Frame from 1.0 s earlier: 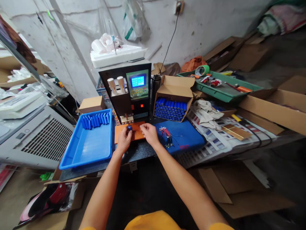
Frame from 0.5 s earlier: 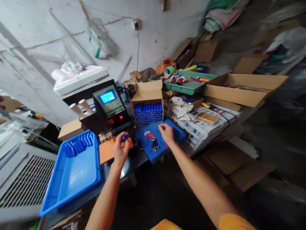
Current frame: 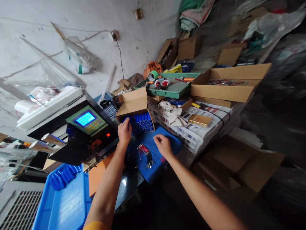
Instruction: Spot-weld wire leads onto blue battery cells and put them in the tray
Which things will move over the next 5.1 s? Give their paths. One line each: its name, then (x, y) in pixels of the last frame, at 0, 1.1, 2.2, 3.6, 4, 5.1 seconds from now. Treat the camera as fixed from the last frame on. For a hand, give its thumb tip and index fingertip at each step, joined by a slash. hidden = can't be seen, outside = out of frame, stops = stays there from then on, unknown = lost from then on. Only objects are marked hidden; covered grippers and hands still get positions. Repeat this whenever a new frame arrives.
blue battery cell: hidden hidden hidden hidden (59, 186) (96, 169)
thin wire lead: hidden hidden (119, 159) (101, 167) (101, 167) (100, 163)
left hand: (129, 124)/(129, 118) (126, 188)/(128, 181) (116, 177)/(116, 171) (62, 184)/(58, 175) (66, 184)/(65, 180) (102, 167)/(102, 161)
right hand: (154, 137)/(153, 139) (144, 142)/(143, 145) (114, 148)/(118, 149) (100, 169)/(104, 169) (99, 168)/(103, 168) (98, 162)/(100, 163)

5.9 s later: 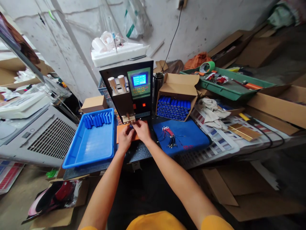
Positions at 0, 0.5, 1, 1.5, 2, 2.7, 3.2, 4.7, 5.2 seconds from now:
thin wire lead: (133, 125) (132, 125) (134, 128) (137, 130) (133, 133) (140, 129) (139, 126) hidden hidden
left hand: (134, 129)/(133, 124) (134, 129)/(133, 124) (134, 129)/(134, 126) (129, 135)/(129, 132) (133, 134)/(133, 135) (136, 135)/(137, 127) (134, 129)/(133, 129) stops
right hand: (132, 123)/(132, 125) (132, 123)/(132, 124) (135, 127)/(138, 131) (136, 126)/(140, 131) (133, 133)/(134, 133) (141, 125)/(142, 129) (139, 123)/(141, 128) unknown

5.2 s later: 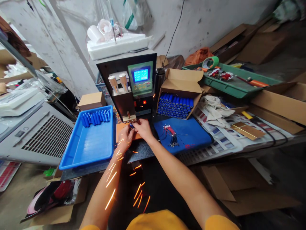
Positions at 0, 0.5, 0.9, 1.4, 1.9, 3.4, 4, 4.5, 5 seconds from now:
blue battery cell: (131, 127) (131, 127) (138, 129) (173, 104) hidden hidden hidden hidden hidden
thin wire lead: hidden hidden hidden hidden hidden (159, 132) (138, 137) (134, 129) (134, 128)
left hand: (133, 129)/(134, 126) (134, 128)/(135, 126) (140, 130)/(139, 125) (174, 106)/(175, 99) (174, 109)/(177, 97) (153, 139)/(153, 136) (140, 139)/(140, 142) (102, 124)/(100, 119) (99, 123)/(98, 117)

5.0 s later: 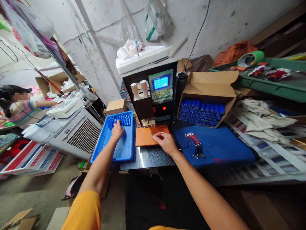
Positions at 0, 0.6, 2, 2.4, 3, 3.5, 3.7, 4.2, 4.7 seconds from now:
blue battery cell: hidden (144, 134) (149, 133) (149, 133) (149, 132) (149, 133) (149, 133) stops
thin wire lead: (153, 135) (160, 134) (152, 130) (152, 130) (152, 130) (155, 134) (155, 134) (157, 135) (156, 137)
left hand: (121, 128)/(120, 122) (148, 135)/(147, 133) (153, 134)/(153, 130) (153, 134)/(153, 130) (153, 134)/(153, 130) (153, 134)/(153, 132) (153, 134)/(153, 132) (150, 133)/(150, 130) (153, 141)/(153, 142)
right hand: (153, 136)/(153, 138) (162, 130)/(161, 133) (151, 128)/(151, 129) (151, 129)/(150, 129) (151, 129)/(151, 130) (155, 131)/(159, 137) (155, 132)/(159, 137) (156, 131)/(159, 136) (157, 131)/(159, 136)

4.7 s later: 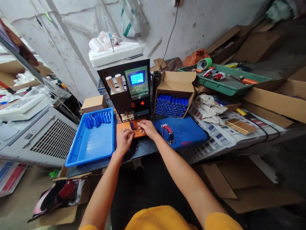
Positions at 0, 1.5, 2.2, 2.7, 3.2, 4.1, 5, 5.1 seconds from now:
thin wire lead: (136, 129) (137, 125) (133, 122) (136, 121) (133, 122) (132, 123) (150, 127) (163, 130)
left hand: (133, 133)/(134, 134) (133, 127)/(133, 128) (132, 127)/(132, 124) (133, 127)/(134, 125) (133, 127)/(133, 124) (132, 127)/(133, 125) stops
right hand: (137, 122)/(139, 128) (138, 123)/(139, 127) (133, 121)/(133, 124) (135, 119)/(137, 123) (133, 121)/(133, 124) (132, 121)/(133, 124) (148, 121)/(148, 123) (163, 118)/(163, 121)

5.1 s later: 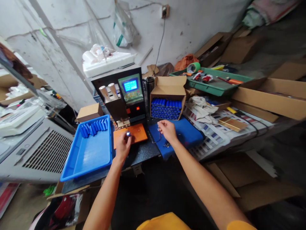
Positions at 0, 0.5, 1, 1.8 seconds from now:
blue battery cell: (128, 135) (158, 115) hidden hidden
left hand: (130, 136)/(129, 133) (162, 114)/(161, 108) (168, 108)/(170, 104) (165, 113)/(165, 101)
right hand: (157, 122)/(157, 125) (179, 126)/(178, 129) stops

